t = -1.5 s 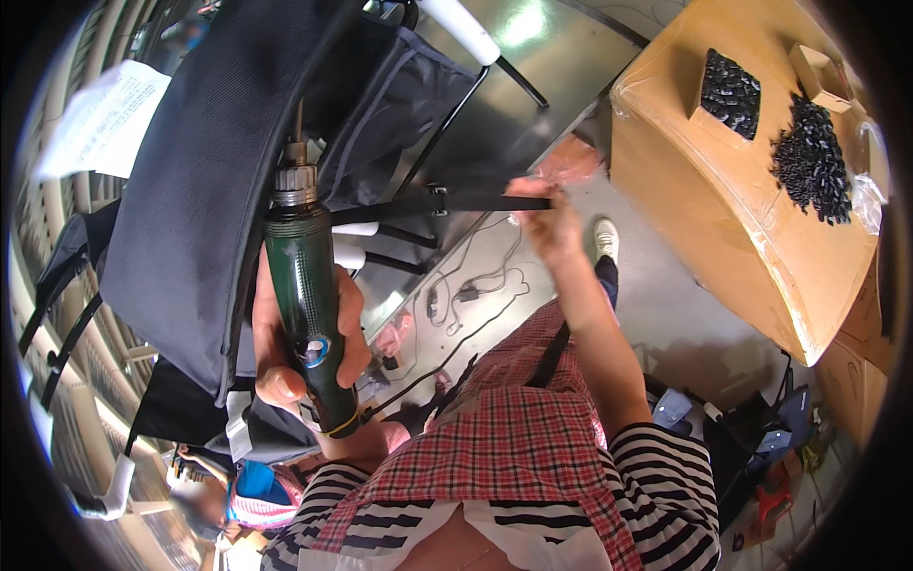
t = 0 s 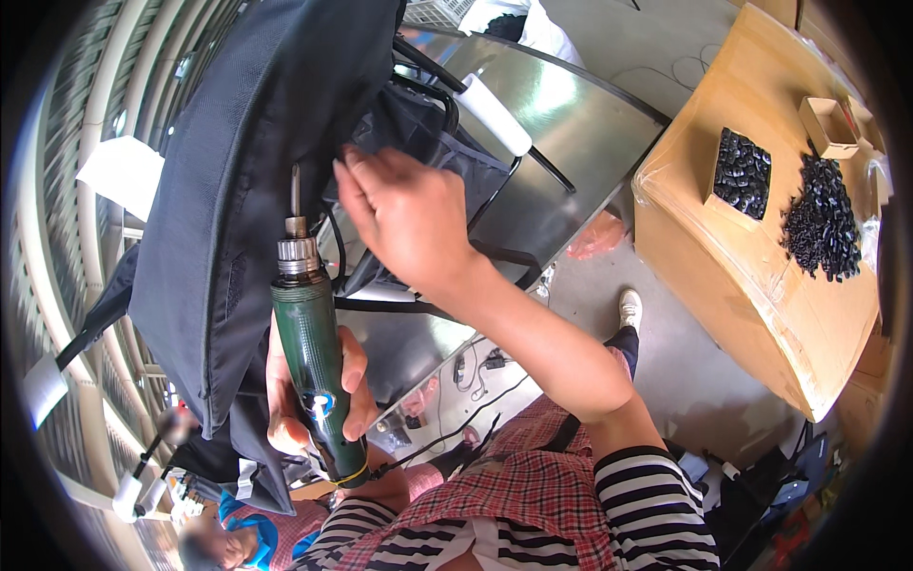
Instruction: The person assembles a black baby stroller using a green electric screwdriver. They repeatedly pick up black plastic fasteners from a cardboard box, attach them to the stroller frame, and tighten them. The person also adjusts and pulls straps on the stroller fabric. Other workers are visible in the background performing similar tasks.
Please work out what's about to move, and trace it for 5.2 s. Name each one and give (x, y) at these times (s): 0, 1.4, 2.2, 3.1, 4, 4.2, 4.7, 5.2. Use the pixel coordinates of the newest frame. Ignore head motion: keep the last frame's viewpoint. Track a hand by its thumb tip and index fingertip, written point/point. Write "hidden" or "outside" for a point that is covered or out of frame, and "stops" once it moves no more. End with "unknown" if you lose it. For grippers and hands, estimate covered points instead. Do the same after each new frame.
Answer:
green electric screwdriver: (311, 350) (404, 464) hidden (422, 384) hidden hidden (461, 383) (463, 378)
black baby stroller: (292, 186) (408, 242) (403, 205) (246, 387) stops
black baby stroller: hidden hidden (289, 75) (289, 75) (296, 75) (291, 87) (333, 114) (353, 133)
left hand: (290, 451)/(316, 299) (451, 441)/(446, 403) (462, 429)/(458, 396) (421, 379)/(418, 370) (400, 276)/(401, 291) (414, 291)/(412, 295) (466, 387)/(457, 360) (459, 396)/(472, 362)
right hand: (345, 176)/(350, 158) (537, 150)/(537, 109) (414, 31)/(412, 51) (317, 276)/(322, 271) (315, 48)/(329, 49) (300, 98)/(317, 93) (374, 201)/(385, 175) (572, 208)/(569, 174)

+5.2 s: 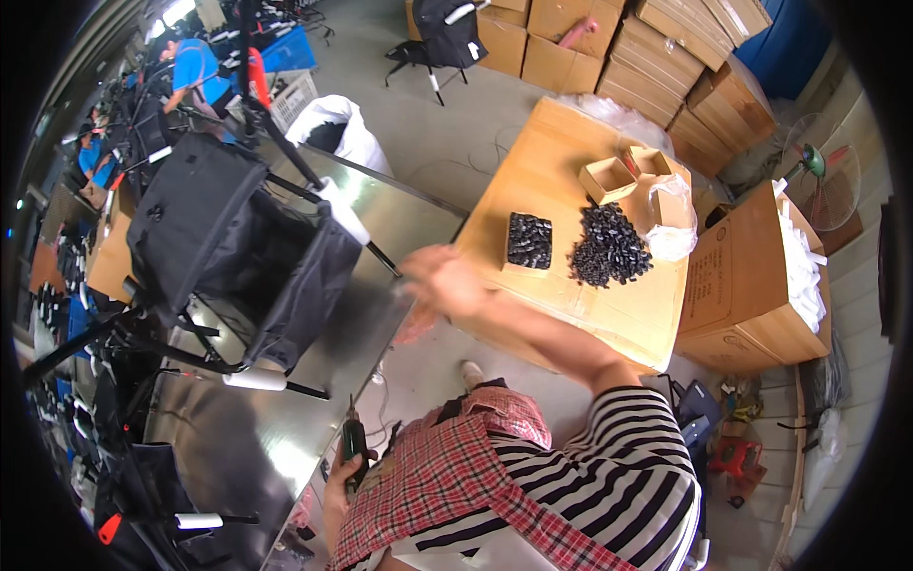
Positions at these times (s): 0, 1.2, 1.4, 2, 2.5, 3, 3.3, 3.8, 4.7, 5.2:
green electric screwdriver: (354, 447) (313, 398) (286, 422) (235, 452) (217, 459) (173, 402) (171, 367) (170, 376) (158, 539) (180, 549)
black baby stroller: (228, 250) (228, 250) (228, 250) (228, 250) (219, 232) (125, 284) (125, 284) (195, 244) (138, 375) (235, 325)
small black plastic fastener: hidden (285, 286) (248, 317) (184, 359) (177, 389) (134, 338) (131, 306) (125, 330) hidden hidden
left hand: (359, 460)/(355, 434) (367, 433)/(287, 357) (335, 446)/(260, 380) (251, 500)/(218, 403) (232, 499)/(203, 421) (183, 436)/(165, 371) (172, 397)/(164, 338) (176, 396)/(161, 358) (182, 566)/(138, 520) outside/(159, 523)
right hand: (410, 294)/(405, 269) (292, 290)/(275, 281) (258, 318)/(236, 314) (186, 346)/(168, 347) (161, 218)/(169, 208) (202, 305)/(212, 308) (243, 384)/(247, 379) (160, 246)/(162, 239) (272, 353)/(164, 319) (218, 253)/(216, 252)

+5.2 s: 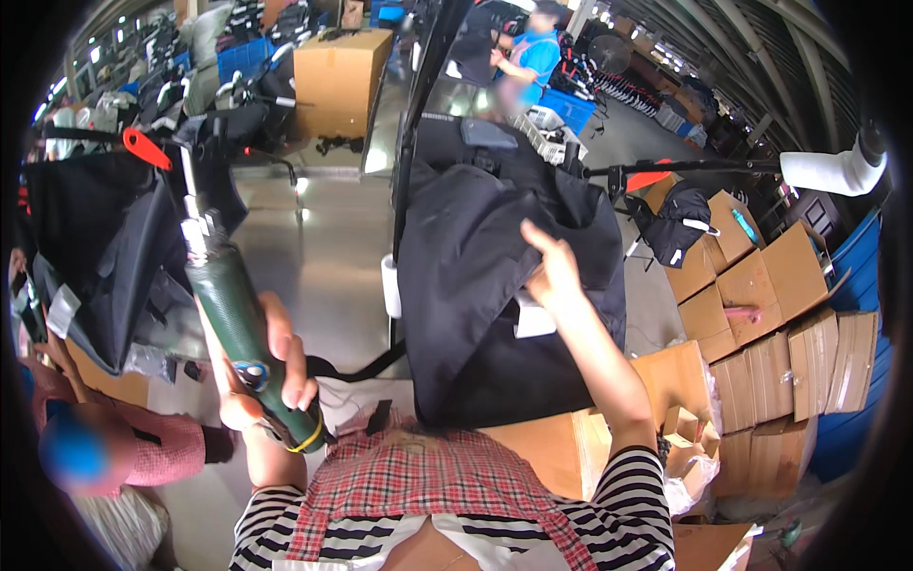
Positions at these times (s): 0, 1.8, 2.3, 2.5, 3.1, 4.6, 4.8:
green electric screwdriver: (237, 321) (359, 258) (388, 255) (395, 259) (414, 345) (471, 345) (441, 335)
black baby stroller: (499, 271) (498, 221) (518, 233) (523, 234) (502, 252) stops
small black plastic fastener: (183, 143) (442, 94) (461, 72) (463, 67) hidden hidden hidden
small black plastic fastener: hidden hidden hidden hidden hidden (634, 272) (556, 213)
left hand: (258, 415)/(242, 275) (363, 360)/(369, 177) (403, 347)/(396, 165) (410, 344)/(407, 167) (378, 422)/(447, 253) (453, 429)/(499, 287) (433, 436)/(465, 268)
right hand: (532, 222)/(519, 215) (465, 71)/(459, 42) (489, 77)/(463, 39) (485, 77)/(459, 39) (634, 196)/(633, 176) (629, 283)/(636, 276) (559, 220)/(567, 198)

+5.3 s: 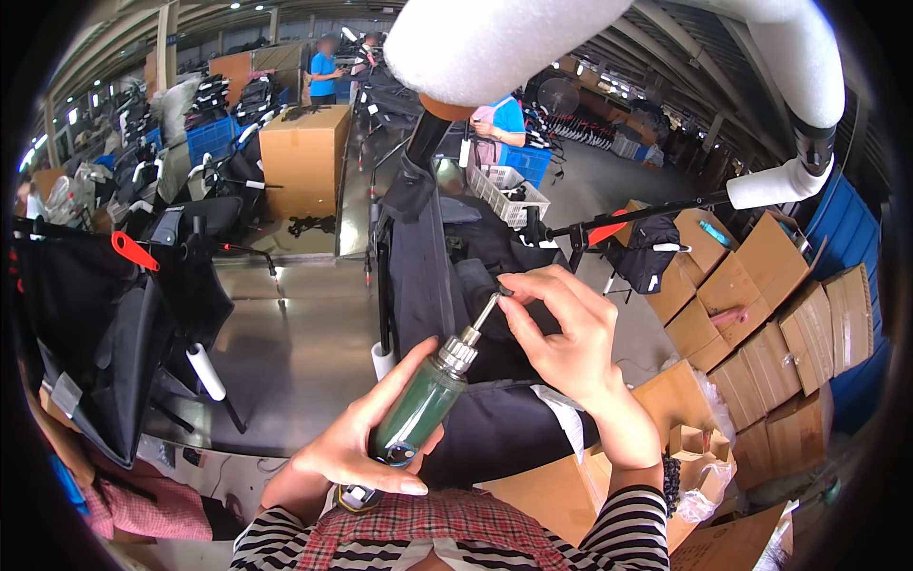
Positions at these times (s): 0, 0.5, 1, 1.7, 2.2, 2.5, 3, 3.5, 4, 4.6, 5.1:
green electric screwdriver: (415, 414) (405, 414) (337, 392) (279, 347) (311, 335) (312, 317) (322, 263) (351, 250) (343, 307) (380, 351) (398, 353)
black baby stroller: (478, 321) (478, 321) (478, 321) (491, 339) (489, 326) (481, 312) (483, 320) (489, 325) (484, 320) (479, 328) (480, 331)
small black plastic fastener: (502, 291) (493, 290) (385, 217) (293, 197) (310, 187) hidden hidden hidden (339, 144) (396, 212) (400, 206)
left hand: (425, 494)/(425, 346) (404, 496)/(422, 347) (342, 490)/(326, 301) (270, 406)/(296, 293) (325, 385)/(286, 269) (324, 361)/(290, 257) (346, 284)/(276, 199) (382, 268)/(304, 182) (392, 342)/(310, 229) (418, 400)/(359, 284) (433, 390)/(378, 284)
right hand: (504, 300)/(505, 279) (502, 298)/(504, 281) (436, 323)/(419, 268) (396, 269)/(394, 255) (422, 208)/(408, 192) (386, 228)/(368, 199) (421, 226)/(418, 216) (430, 233)/(434, 210) (403, 212)/(407, 180) (411, 215)/(407, 185) (414, 216)/(408, 179)

